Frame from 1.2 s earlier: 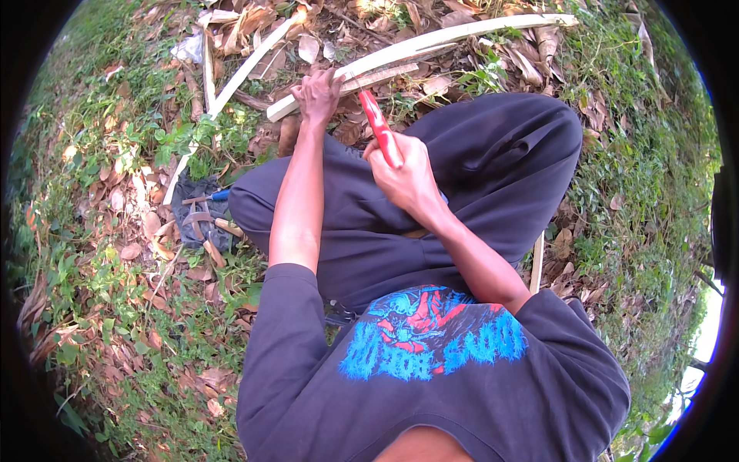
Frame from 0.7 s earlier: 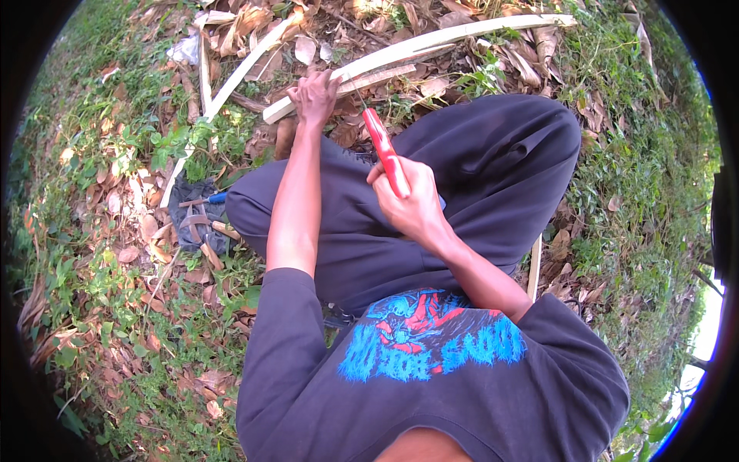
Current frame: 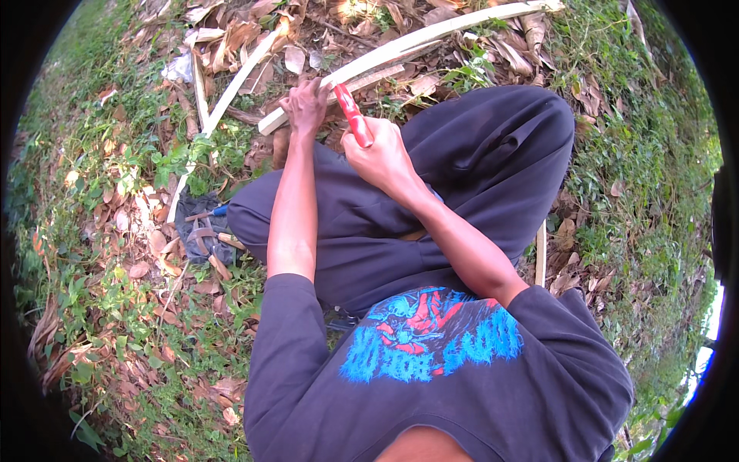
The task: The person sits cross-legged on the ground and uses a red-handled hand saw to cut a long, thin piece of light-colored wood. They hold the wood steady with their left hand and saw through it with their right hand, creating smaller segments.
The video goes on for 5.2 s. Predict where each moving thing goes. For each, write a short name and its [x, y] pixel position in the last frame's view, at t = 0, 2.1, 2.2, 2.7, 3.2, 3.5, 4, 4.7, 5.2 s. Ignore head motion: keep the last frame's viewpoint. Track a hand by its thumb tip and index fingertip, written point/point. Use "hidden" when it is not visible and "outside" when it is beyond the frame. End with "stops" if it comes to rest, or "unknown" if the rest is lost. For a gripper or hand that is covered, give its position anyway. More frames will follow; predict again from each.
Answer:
red-handled hand saw: [346, 100] [339, 100] [349, 114] [361, 126] [358, 124] [359, 127] [358, 129] [353, 111] [355, 105]
left hand: [328, 88]/[319, 82] [340, 77]/[330, 76] [338, 77]/[328, 76] [341, 80]/[330, 77] [339, 81]/[329, 77] [340, 81]/[331, 78] [340, 81]/[328, 77] [338, 81]/[327, 79] [334, 93]/[323, 85]
right hand: [355, 141]/[359, 148] [369, 134]/[361, 143] [382, 150]/[373, 158] [386, 165]/[379, 172] [384, 159]/[376, 167] [387, 164]/[377, 173] [384, 163]/[376, 173] [381, 152]/[374, 160] [376, 148]/[370, 155]

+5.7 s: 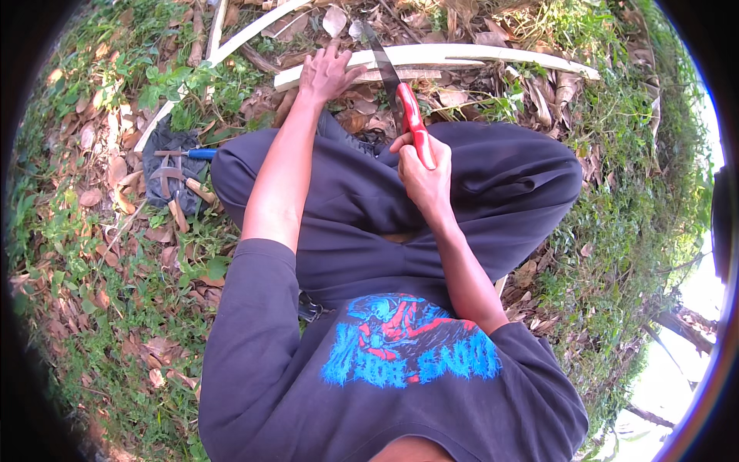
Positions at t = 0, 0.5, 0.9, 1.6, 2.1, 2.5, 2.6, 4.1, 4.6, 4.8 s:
red-handled hand saw: [403, 92] [403, 96] [398, 105] [395, 87] [395, 102] [393, 111] [398, 131] [407, 90] [396, 88] [403, 105]
right hand: [403, 150]/[394, 155] [403, 152]/[395, 157] [400, 163]/[393, 167] [392, 136]/[399, 150] [395, 157]/[393, 162] [389, 167]/[392, 170] [398, 187]/[396, 188] [405, 134]/[408, 143] [397, 136]/[397, 140] [402, 157]/[403, 162]

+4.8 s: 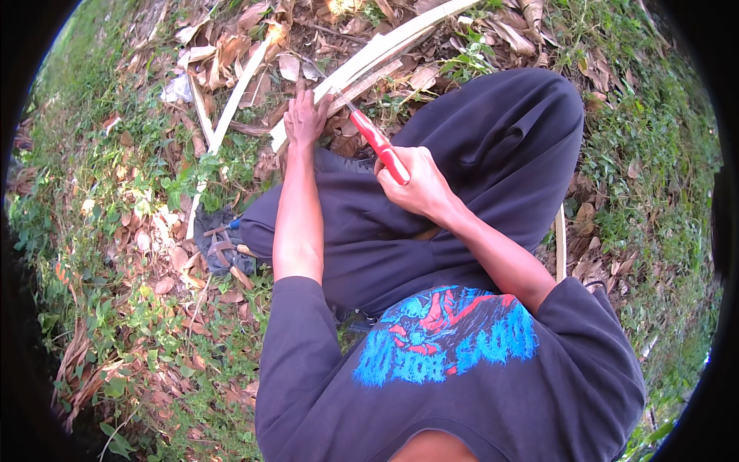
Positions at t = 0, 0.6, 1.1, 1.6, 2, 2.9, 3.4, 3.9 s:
red-handled hand saw: [360, 120] [357, 108] [353, 118] [349, 99] [358, 112] [364, 100] [352, 112] [340, 108]
left hand: [330, 98]/[312, 98] [330, 96]/[312, 97] [330, 98]/[311, 98] [331, 98]/[312, 97] [338, 103]/[326, 88] [340, 93]/[325, 85] [344, 86]/[329, 77] [345, 83]/[332, 74]
right hand: [381, 166]/[387, 169] [378, 148]/[387, 152] [374, 162]/[384, 165] [368, 137]/[379, 142] [377, 153]/[387, 157] [384, 143]/[380, 149] [379, 152]/[372, 160] [365, 140]/[360, 149]

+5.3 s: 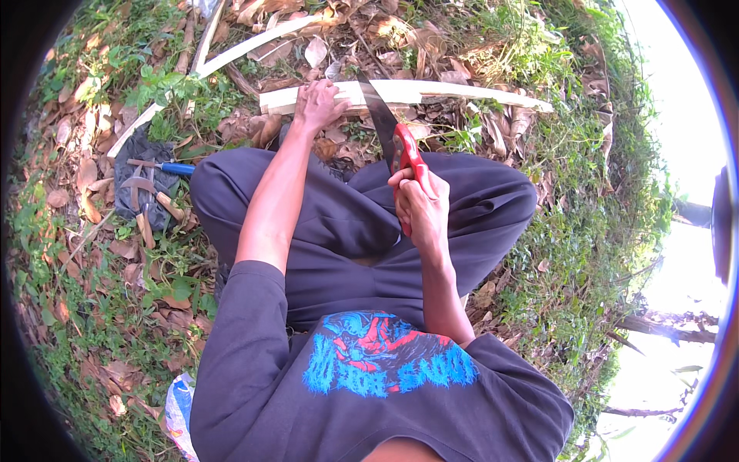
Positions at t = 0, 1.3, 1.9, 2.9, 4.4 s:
left hand: [347, 103]/[337, 90] [341, 101]/[335, 88] [339, 98]/[332, 89] [330, 98]/[326, 86] [329, 99]/[325, 89]
right hand: [403, 182]/[394, 182] [402, 186]/[392, 185] [390, 186]/[381, 187] [377, 185]/[373, 189] [378, 181]/[374, 186]

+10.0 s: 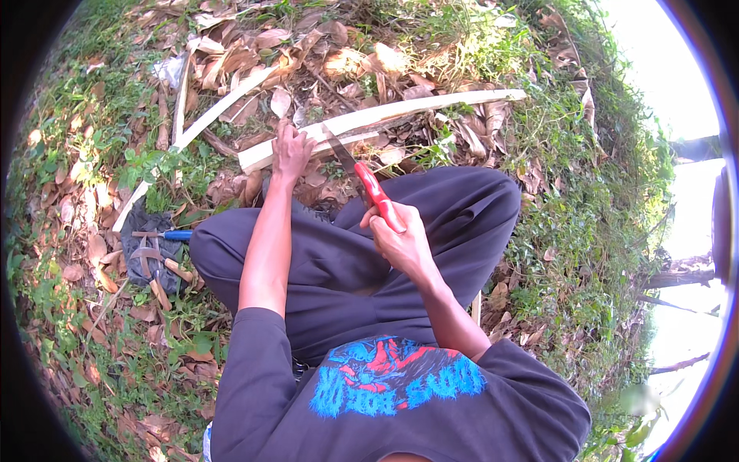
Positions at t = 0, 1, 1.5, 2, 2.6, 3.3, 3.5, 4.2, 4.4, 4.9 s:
red-handled hand saw: [361, 172] [358, 158] [360, 163] [359, 166] [360, 171] [364, 159] [376, 173] [381, 177] [381, 176] [375, 176]
right hand: [375, 217]/[366, 224] [358, 192]/[352, 201] [366, 197]/[376, 206] [362, 203]/[377, 214] [363, 207]/[359, 216] [364, 200]/[358, 207] [371, 208]/[365, 215] [395, 214]/[386, 220] [399, 211]/[388, 216] [395, 209]/[381, 215]

